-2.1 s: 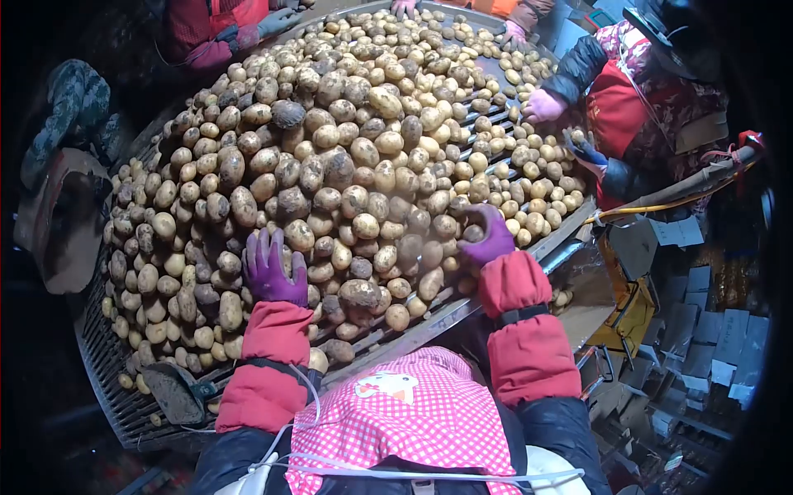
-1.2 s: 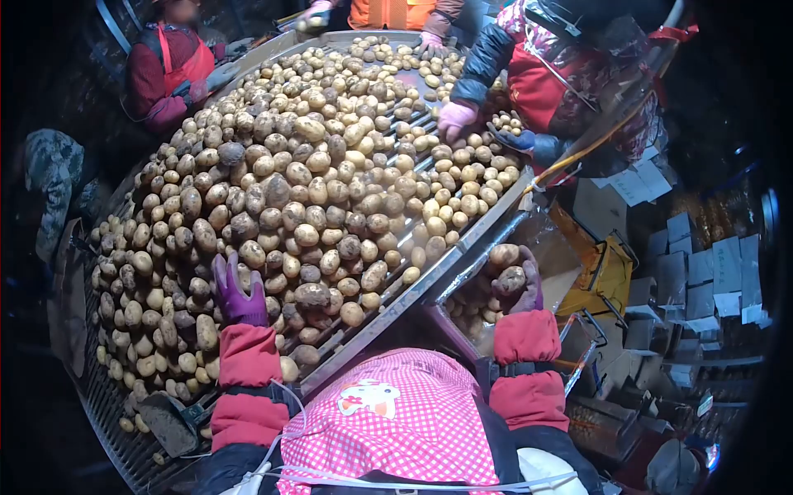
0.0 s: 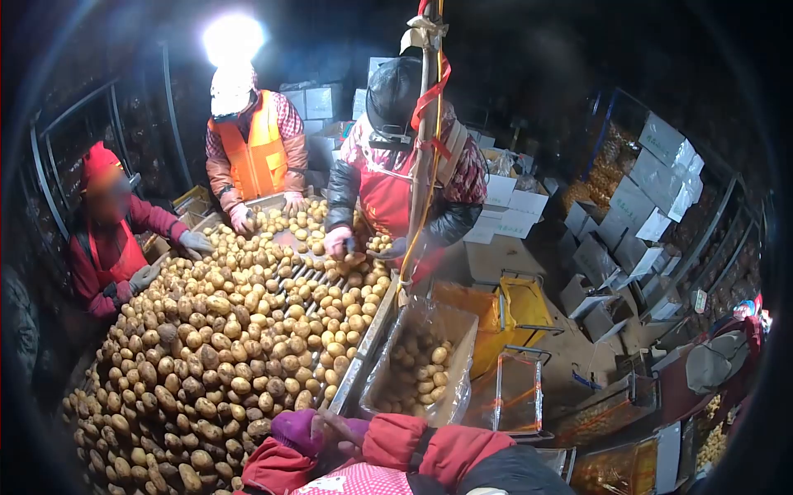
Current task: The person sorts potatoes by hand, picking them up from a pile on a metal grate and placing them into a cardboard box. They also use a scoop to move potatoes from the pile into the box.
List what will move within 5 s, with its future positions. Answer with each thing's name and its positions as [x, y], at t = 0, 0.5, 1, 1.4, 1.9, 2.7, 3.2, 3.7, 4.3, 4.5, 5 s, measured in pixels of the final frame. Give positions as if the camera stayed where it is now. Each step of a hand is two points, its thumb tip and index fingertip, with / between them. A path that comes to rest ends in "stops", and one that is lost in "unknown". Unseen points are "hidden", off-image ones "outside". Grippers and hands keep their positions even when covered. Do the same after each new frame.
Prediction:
oblong brown potato: hidden hidden hidden hidden hidden [343, 320] [479, 333] hidden hidden hidden hidden
left hand: [329, 414]/[324, 408] [346, 408]/[340, 400] [337, 397]/[345, 405] [261, 407]/[263, 397] [254, 435]/[245, 419] [258, 430]/[252, 417] [260, 429]/[256, 414] [261, 431]/[256, 417] [257, 427]/[253, 414] stops
right hand: [325, 418]/[323, 432] [335, 413]/[338, 417] [489, 373]/[472, 373] [362, 393]/[359, 386] [271, 420]/[252, 399] [356, 321]/[338, 321] [478, 342]/[477, 339] [517, 363]/[504, 362] [329, 359]/[326, 344] [273, 352]/[263, 334] [319, 293]/[308, 296]

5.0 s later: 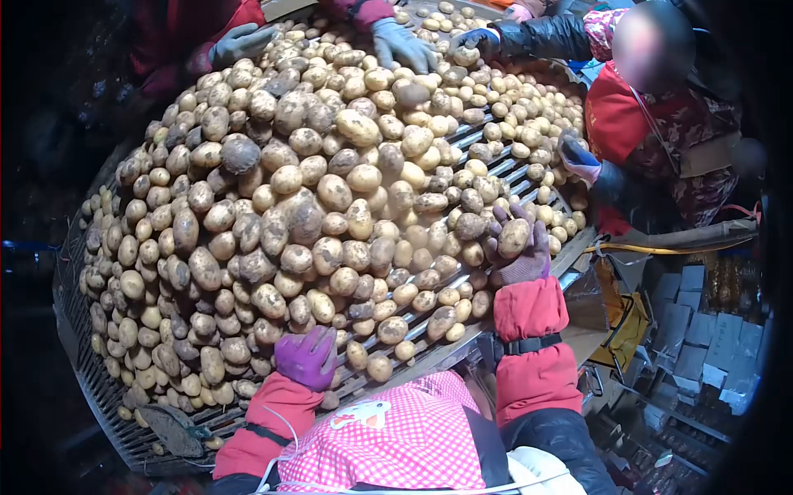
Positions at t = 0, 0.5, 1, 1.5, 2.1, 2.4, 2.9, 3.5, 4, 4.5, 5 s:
dirt-speckled oval potato: [513, 238] [508, 280] [516, 283] [545, 363] hidden hidden hidden hidden hidden hidden hidden
right hand: [536, 219]/[515, 205] [513, 267]/[508, 256] [524, 260]/[519, 227] [566, 350]/[547, 318] [587, 398]/[585, 388] [474, 335]/[479, 311] [503, 212]/[504, 189] [429, 213]/[427, 194] [519, 151]/[520, 144] [533, 180]/[532, 173] [496, 178]/[501, 157]

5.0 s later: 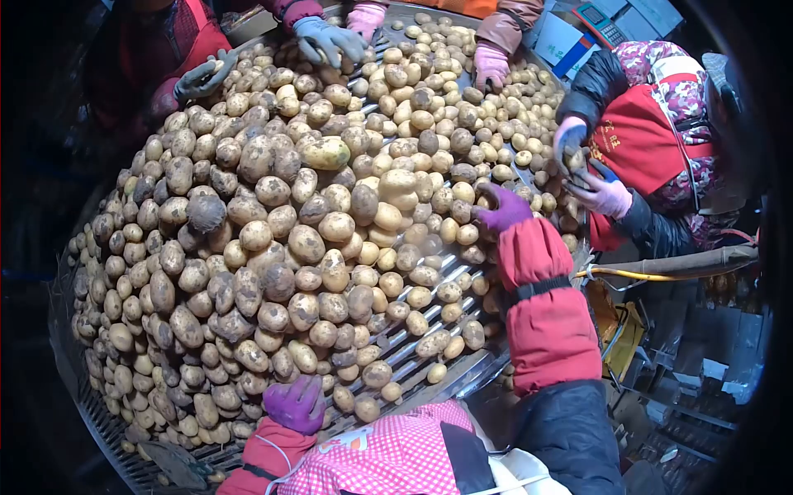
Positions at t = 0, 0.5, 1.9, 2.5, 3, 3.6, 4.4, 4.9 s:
small yellow potato: [484, 202] [547, 276] hidden hidden hidden hidden hidden hidden
right hand: [479, 210]/[484, 185] [551, 297]/[559, 252] [473, 297]/[472, 281] [439, 282]/[436, 266] [517, 300]/[514, 285] [492, 260]/[485, 238] [611, 409]/[609, 403] [566, 462]/[567, 458]

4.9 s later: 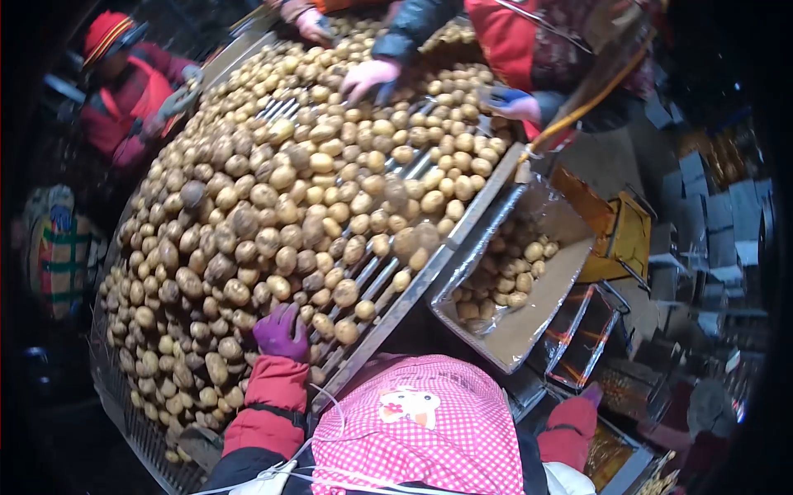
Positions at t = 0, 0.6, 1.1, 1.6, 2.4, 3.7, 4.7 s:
left hand: [302, 322]/[296, 304] [230, 318]/[214, 304] [302, 303]/[292, 277] [347, 314]/[347, 283] [264, 282]/[247, 253] [313, 305]/[325, 293] [327, 317]/[304, 275]
right hand: [605, 376]/[606, 373] [397, 219]/[389, 208] [289, 237]/[286, 202] [399, 231]/[388, 206] [318, 237]/[297, 208] [328, 349]/[324, 305] [331, 295]/[312, 319]

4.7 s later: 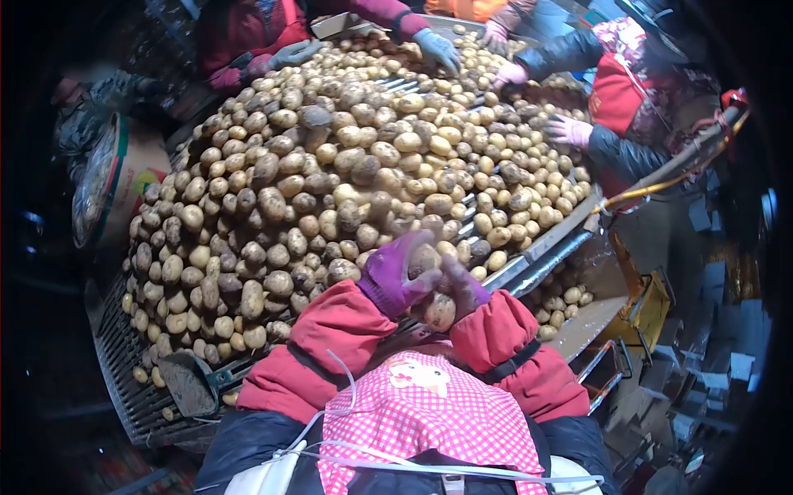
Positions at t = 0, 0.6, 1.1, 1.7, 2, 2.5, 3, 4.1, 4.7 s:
mud-patched potato: [439, 312] [455, 330] [434, 314] [529, 355] [553, 368] [581, 407] [599, 372] hidden hidden
large tan potato: [424, 262] [445, 284] [427, 270] [525, 325] [565, 335] [602, 397] hidden hidden hidden
left hand: [439, 276]/[425, 232] [459, 299]/[461, 260] [386, 222]/[380, 203] [536, 302]/[534, 312] [546, 286]/[551, 291] [483, 278]/[493, 265] [488, 282]/[499, 268] [486, 286]/[496, 273] [325, 287]/[311, 260]
right hand: [452, 256]/[415, 274] [470, 275]/[431, 283] [452, 269]/[411, 254] [552, 334]/[511, 313] [577, 352]/[555, 324] [602, 407]/[599, 392] [597, 391]/[611, 368] [603, 394]/[598, 379] [417, 292]/[403, 259]

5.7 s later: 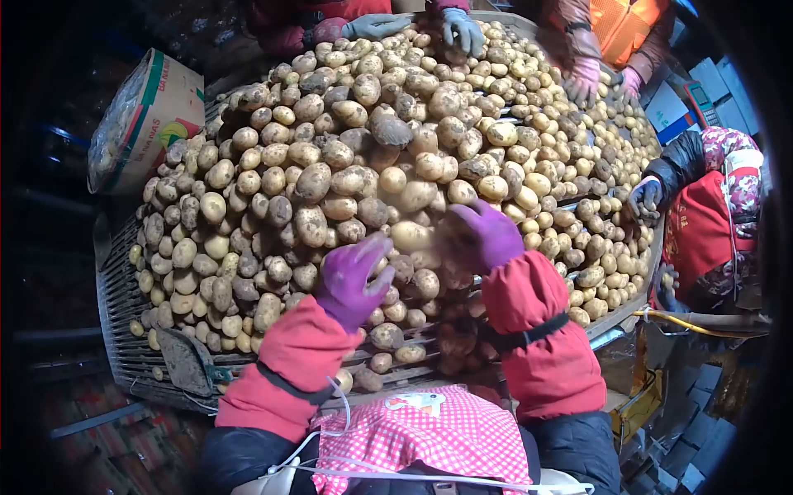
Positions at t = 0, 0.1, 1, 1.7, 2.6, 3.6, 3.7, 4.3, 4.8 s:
long pale potato: [411, 236] [411, 236] [415, 290] [508, 380] hidden hidden hidden hidden hidden
round pale potato: hidden hidden [479, 217] [583, 383] hidden hidden hidden hidden hidden
round tan potato: hidden hidden [488, 264] [562, 410] hidden hidden hidden hidden hidden
pale speckled potato: hidden hidden hidden hidden hidden [561, 354] [568, 359] [497, 351] [588, 376]
left hand: [395, 275]/[398, 250] [397, 260]/[398, 232] [427, 301]/[423, 265] [495, 347]/[519, 332] [472, 379]/[478, 352] [473, 322]/[499, 300] [478, 314]/[508, 292] [485, 349]/[495, 331] [417, 336]/[424, 306]
right hand: [458, 242]/[453, 211] [492, 257]/[496, 225] [481, 224]/[480, 195] [591, 392]/[575, 373] [587, 419]/[590, 401] [592, 339]/[570, 323] [595, 352]/[574, 333] [512, 370]/[509, 329] [592, 385]/[604, 375]

